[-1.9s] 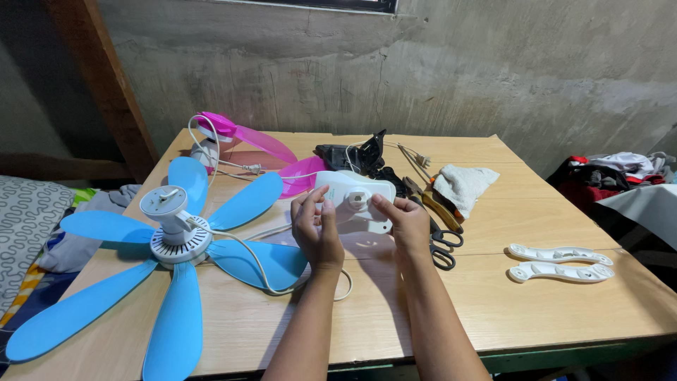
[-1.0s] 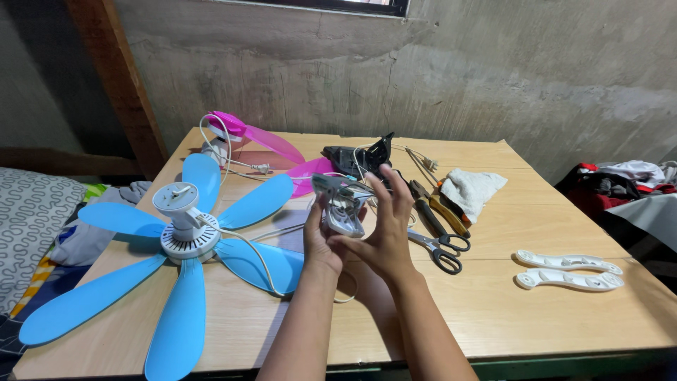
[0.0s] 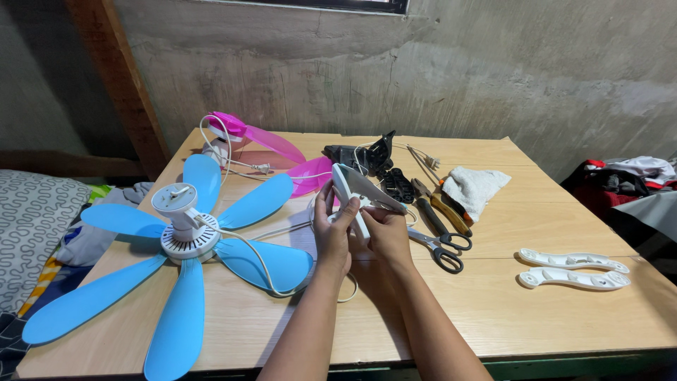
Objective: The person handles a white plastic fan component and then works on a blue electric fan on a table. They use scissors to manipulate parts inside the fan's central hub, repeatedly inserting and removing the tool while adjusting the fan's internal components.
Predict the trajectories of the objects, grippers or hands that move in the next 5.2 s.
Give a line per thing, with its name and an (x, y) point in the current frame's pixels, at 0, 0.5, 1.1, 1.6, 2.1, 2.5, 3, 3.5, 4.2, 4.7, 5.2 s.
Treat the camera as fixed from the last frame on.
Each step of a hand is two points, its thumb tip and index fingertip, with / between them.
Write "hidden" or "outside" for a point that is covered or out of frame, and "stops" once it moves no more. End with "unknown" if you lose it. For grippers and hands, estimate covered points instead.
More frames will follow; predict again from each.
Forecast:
white plastic fan clip base: (362, 198) (345, 197) (383, 186) (365, 205) (380, 198) (350, 202) (341, 201) (349, 205) (358, 205) (360, 205) (366, 185)
left hand: (355, 199)/(335, 180) (334, 196)/(323, 185) (318, 198)/(327, 191) (339, 198)/(310, 201) (350, 199)/(317, 184) (306, 198)/(329, 189) (318, 200)/(322, 192) (337, 200)/(322, 183) (355, 204)/(327, 180) (368, 210)/(331, 174) (322, 195)/(333, 195)
right hand: (361, 211)/(357, 214) (358, 209)/(364, 207) (420, 186)/(407, 194) (399, 191)/(383, 199) (401, 194)/(411, 197) (337, 232)/(381, 181) (375, 208)/(374, 211) (354, 220)/(349, 213) (364, 217)/(360, 216) (364, 218)/(362, 221) (374, 208)/(391, 180)

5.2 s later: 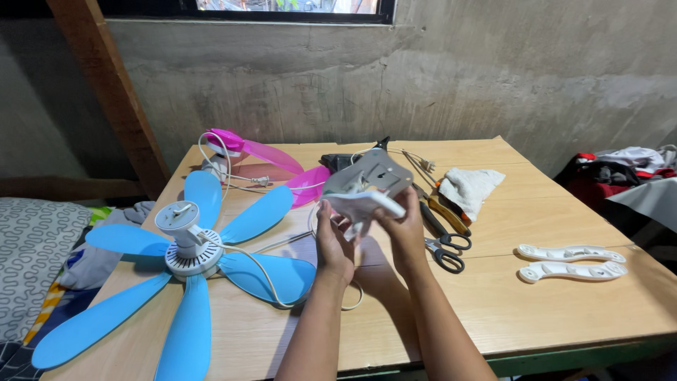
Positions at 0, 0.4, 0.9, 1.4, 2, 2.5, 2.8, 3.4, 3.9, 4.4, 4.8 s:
white plastic fan clip base: (366, 190) (379, 223) (406, 226) (389, 224) (364, 218) (356, 223) (358, 221) (352, 225) stops
white curved plastic arm half: (570, 253) (570, 253) (570, 253) (570, 253) (570, 253) (570, 253) (570, 253) (592, 260) (581, 255) (546, 252) (501, 254)
white curved plastic arm half: (571, 271) (571, 271) (571, 271) (571, 271) (571, 271) (571, 271) (571, 271) (600, 277) (585, 270) (564, 266) (525, 270)
left hand: (324, 203)/(335, 202) (349, 206)/(353, 204) (338, 207)/(359, 201) (341, 204)/(348, 195) (357, 218)/(339, 204) (347, 221)/(331, 215) (349, 225)/(322, 211) (370, 256)/(359, 222) (365, 256)/(356, 226) (372, 255)/(369, 229) (375, 259)/(371, 234)
right hand: (375, 213)/(390, 185) (406, 196)/(387, 197) (431, 197)/(386, 208) (425, 193)/(385, 201) (418, 196)/(412, 188) (524, 229)/(529, 217) (521, 232)/(522, 229) (505, 254)/(523, 240) (505, 253)/(525, 243) (497, 262)/(511, 250) (467, 289)/(474, 265)

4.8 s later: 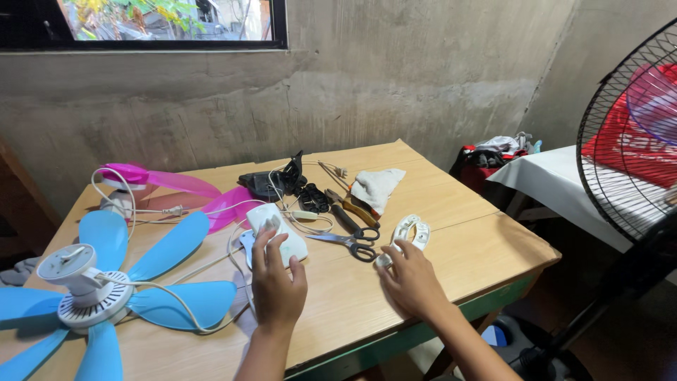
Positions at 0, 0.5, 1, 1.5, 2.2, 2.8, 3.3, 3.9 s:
blue-bladed electric fan: (95, 301) (95, 301) (95, 301) (95, 301) (95, 301) (95, 301) (95, 301) (104, 287)
white curved plastic arm half: (402, 230) (403, 227) (400, 228) (381, 234) stops
white curved plastic arm half: (419, 238) (417, 244) (415, 243) (414, 247) (411, 246) (408, 250) (411, 251) (408, 246)
left hand: (293, 258)/(285, 236) (398, 261)/(386, 240) (390, 261)/(383, 244) (405, 290)/(392, 260) (405, 290)/(405, 276) (405, 289)/(401, 276) (352, 259)/(348, 241) (111, 255)/(44, 254)
right hand: (381, 267)/(385, 245) (436, 222)/(432, 213) (429, 229)/(425, 224) (436, 226)/(435, 223) (427, 234)/(423, 228) (425, 232)/(425, 230) (427, 235)/(429, 232) (423, 226)/(424, 225)

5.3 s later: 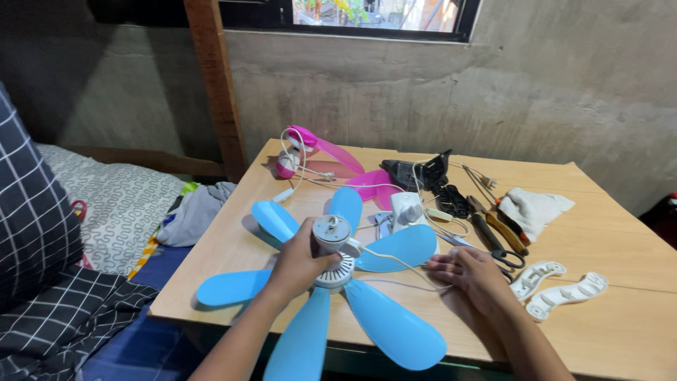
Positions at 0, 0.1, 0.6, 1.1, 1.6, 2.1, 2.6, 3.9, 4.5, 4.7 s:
blue-bladed electric fan: (333, 265) (335, 265) (335, 261) (327, 257) (320, 247) (313, 244) (318, 237) (331, 251) stops
left hand: (339, 260)/(328, 230) (345, 259)/(328, 231) (340, 255)/(315, 212) (339, 247)/(317, 211) (327, 244)/(318, 209) (321, 244)/(316, 209) (311, 227)/(308, 195) (327, 232)/(342, 222) (325, 231)/(335, 219) (325, 229)/(336, 216)
right hand: (457, 248)/(445, 255) (461, 244)/(451, 251) (446, 215)/(441, 227) (442, 224)/(438, 236) (445, 226)/(441, 236) (465, 218)/(457, 222) (471, 220)/(467, 219) (451, 223)/(444, 227) stops

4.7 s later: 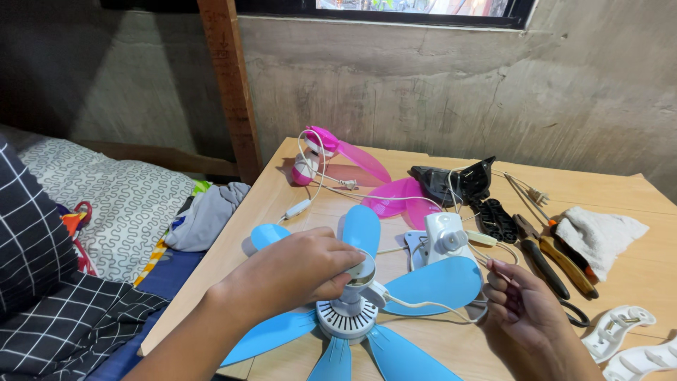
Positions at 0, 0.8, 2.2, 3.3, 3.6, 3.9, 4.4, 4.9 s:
blue-bladed electric fan: (347, 310) (352, 309) (336, 305) (340, 304) (338, 306) (337, 306) (336, 288) (341, 279)
left hand: (342, 284)/(357, 264) (347, 281)/(356, 259) (332, 290)/(344, 281) (330, 312)/(341, 289) (328, 322)/(344, 287) (322, 315)/(339, 277) (319, 301)/(333, 276) (326, 297)/(341, 275)
right hand: (498, 262)/(489, 267) (492, 260)/(486, 267) (369, 300)/(381, 282) (363, 296)/(363, 272) (367, 296)/(361, 259) (371, 298)/(364, 258) (376, 289)/(366, 262) (389, 293)/(377, 272)

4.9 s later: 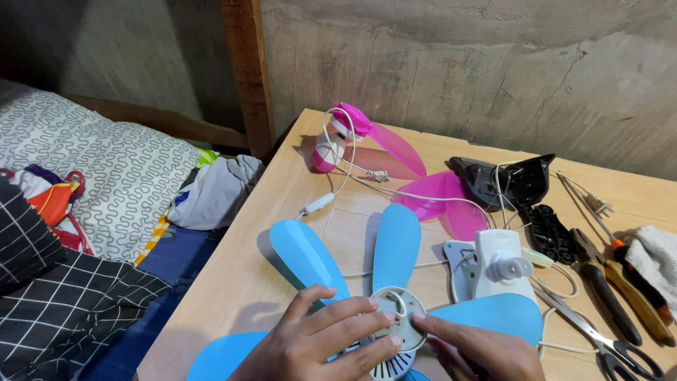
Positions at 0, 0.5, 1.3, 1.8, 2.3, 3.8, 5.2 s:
blue-bladed electric fan: (388, 341) (396, 367) (396, 367) (396, 367) (381, 344) (402, 353) (400, 355)
left hand: (369, 368)/(391, 342) (426, 308)/(439, 284) (467, 268)/(461, 262) (442, 270)/(436, 261) (369, 340)/(372, 319) (400, 350)/(404, 305) (394, 359)/(390, 335)
right hand: (436, 345)/(424, 320) (502, 239)/(457, 228) (495, 247)/(462, 234) (449, 273)/(434, 268) (410, 283)/(409, 288) (430, 317)/(425, 315) (432, 323)/(427, 315)

